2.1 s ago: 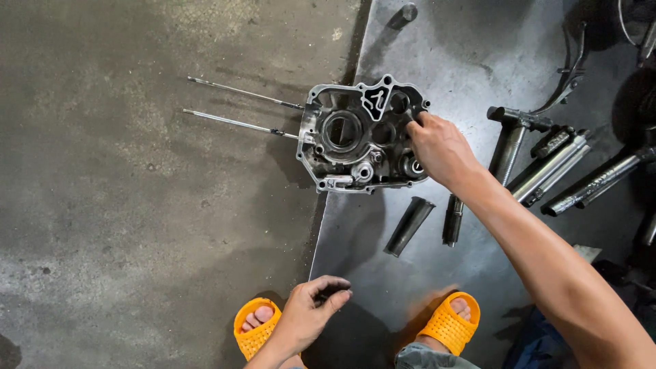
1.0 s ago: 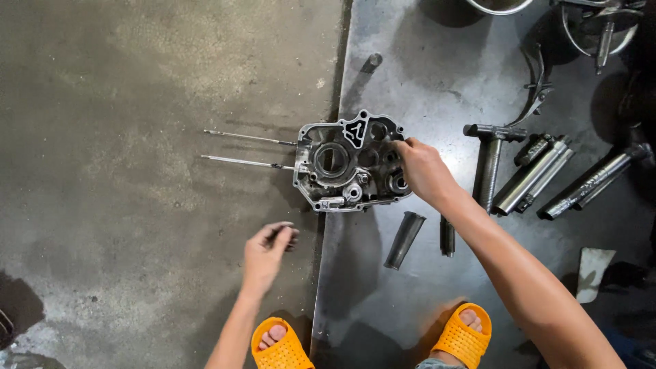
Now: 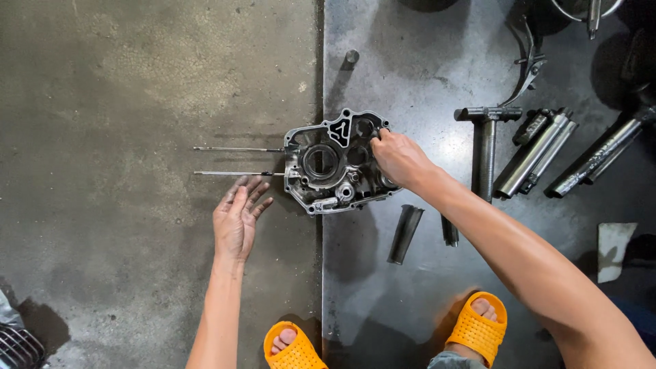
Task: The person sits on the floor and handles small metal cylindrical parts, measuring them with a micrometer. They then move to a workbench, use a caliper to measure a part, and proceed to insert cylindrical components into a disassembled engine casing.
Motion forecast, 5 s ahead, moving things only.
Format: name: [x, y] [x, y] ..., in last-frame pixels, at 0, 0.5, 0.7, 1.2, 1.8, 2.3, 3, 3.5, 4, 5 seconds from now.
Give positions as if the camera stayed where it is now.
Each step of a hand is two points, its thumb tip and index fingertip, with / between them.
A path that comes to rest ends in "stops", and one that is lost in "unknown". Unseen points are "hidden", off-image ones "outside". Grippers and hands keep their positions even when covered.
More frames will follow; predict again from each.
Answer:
small metal bushing: hidden hidden hidden [447, 211] [483, 251] [425, 264] [426, 268] [423, 269] [421, 272] hidden
left hand: [242, 189]/[245, 177] [275, 205]/[278, 195] [294, 205]/[297, 196] [223, 180]/[232, 188] [249, 186]/[247, 183] [413, 265]/[414, 252] [416, 276]/[421, 261] [414, 280]/[416, 264] [413, 283]/[409, 266] [374, 163]/[381, 144]
right hand: [383, 156]/[383, 150] [380, 164]/[381, 151] [380, 160]/[380, 145] [444, 222]/[447, 201] [493, 261]/[488, 240] [427, 277]/[432, 254] [436, 277]/[439, 266] [433, 278]/[434, 268] [435, 279]/[433, 271] [420, 295]/[416, 282]

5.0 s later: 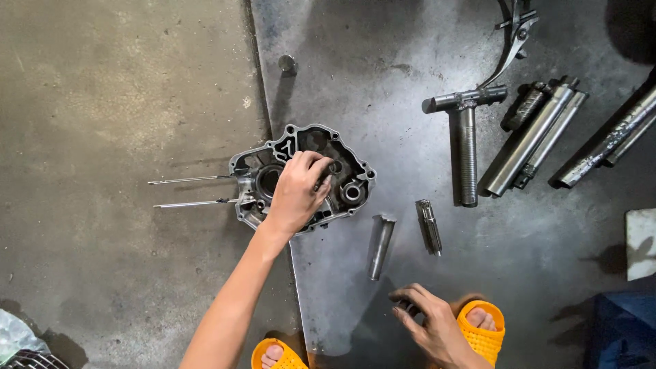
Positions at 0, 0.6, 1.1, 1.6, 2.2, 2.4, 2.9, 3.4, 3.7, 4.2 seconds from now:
engine crankcase half with two long studs: [299, 178] [299, 178] [299, 178] [299, 178] [313, 236] [325, 243] [333, 238] [327, 239] [321, 236] [313, 234]
small metal bushing: hidden hidden [372, 288] [388, 287] [404, 258] [380, 211] [348, 192] hidden hidden hidden
left hand: [326, 180]/[329, 160] [335, 204]/[334, 182] [353, 281]/[350, 254] [152, 195]/[178, 176] [104, 335]/[155, 311] outside/[188, 353] outside/[201, 368] outside outside/[201, 366] outside/[189, 363]
right hand: [395, 314]/[392, 300] [393, 302]/[388, 287] [377, 301]/[373, 279] [386, 301]/[381, 282] [403, 273]/[400, 246] [381, 221]/[381, 205] [347, 193]/[350, 179] [343, 192]/[345, 184] [341, 192]/[344, 184] [345, 193]/[343, 191]

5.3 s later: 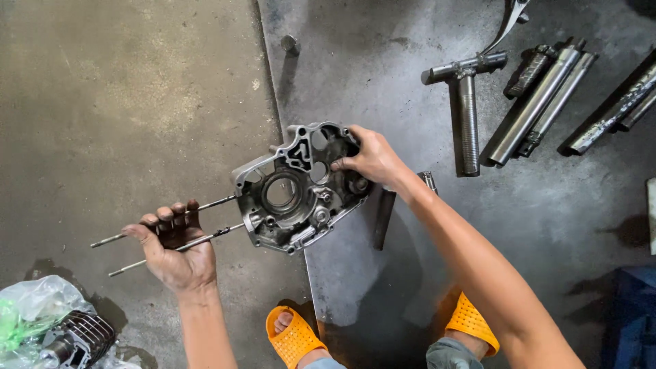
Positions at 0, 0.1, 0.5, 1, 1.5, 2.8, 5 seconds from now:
engine crankcase half with two long studs: [302, 189] [301, 189] [301, 188] [299, 185] [298, 188] [293, 155] hidden
left hand: [125, 232]/[150, 223] [129, 229]/[151, 223] [131, 227]/[152, 222] [143, 217]/[162, 214] [151, 220]/[170, 218] [63, 134]/[121, 130] unknown
right hand: [335, 169]/[339, 137] [339, 169]/[337, 148] [340, 170]/[341, 150] [388, 152]/[388, 139] [396, 214]/[391, 207] [398, 252]/[391, 248] [407, 259]/[402, 258]

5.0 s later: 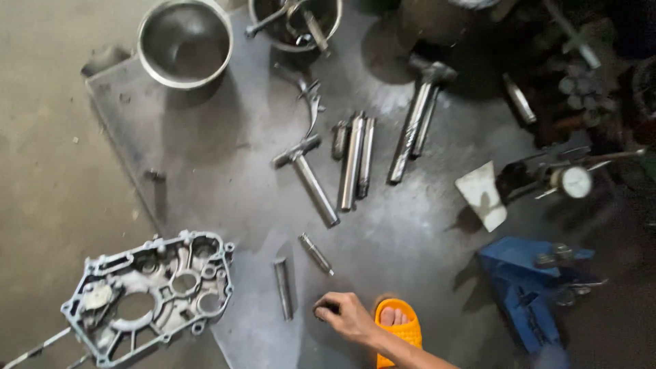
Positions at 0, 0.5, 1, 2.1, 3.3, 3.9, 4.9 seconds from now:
engine crankcase half with two long studs: hidden hidden hidden [164, 296] [164, 297] [163, 298] [133, 279]
short stepped steel driver rod: [316, 253] [316, 253] [311, 244] [223, 250] [222, 255] [221, 255] [288, 252]
right hand: [319, 312]/[316, 313] [323, 296]/[320, 295] [322, 251]/[330, 241] [219, 253]/[222, 245] [219, 256]/[220, 252] [223, 255]/[220, 251] [285, 258]/[284, 241]

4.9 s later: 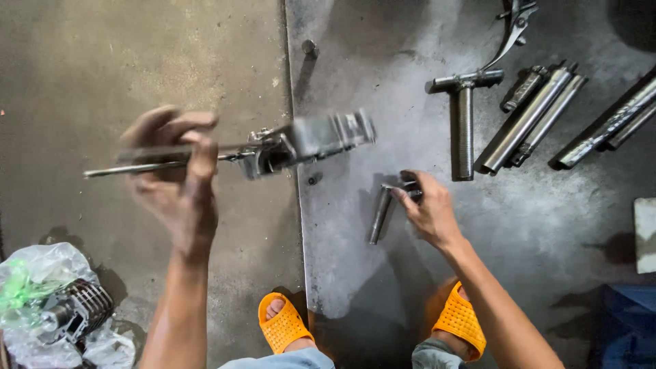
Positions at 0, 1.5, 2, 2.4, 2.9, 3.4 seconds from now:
engine crankcase half with two long studs: [305, 144] [275, 303] [285, 263] [302, 251] [309, 244] [302, 245]
small metal bushing: hidden hidden hidden [349, 242] [367, 221] [375, 209]
short stepped steel driver rod: [407, 188] [431, 227] [431, 227] [431, 227] [431, 227] hidden
right hand: [396, 191]/[401, 175] [422, 277]/[406, 222] [437, 323]/[433, 241] [412, 344]/[438, 272] [480, 288]/[452, 254] [466, 233]/[425, 216]

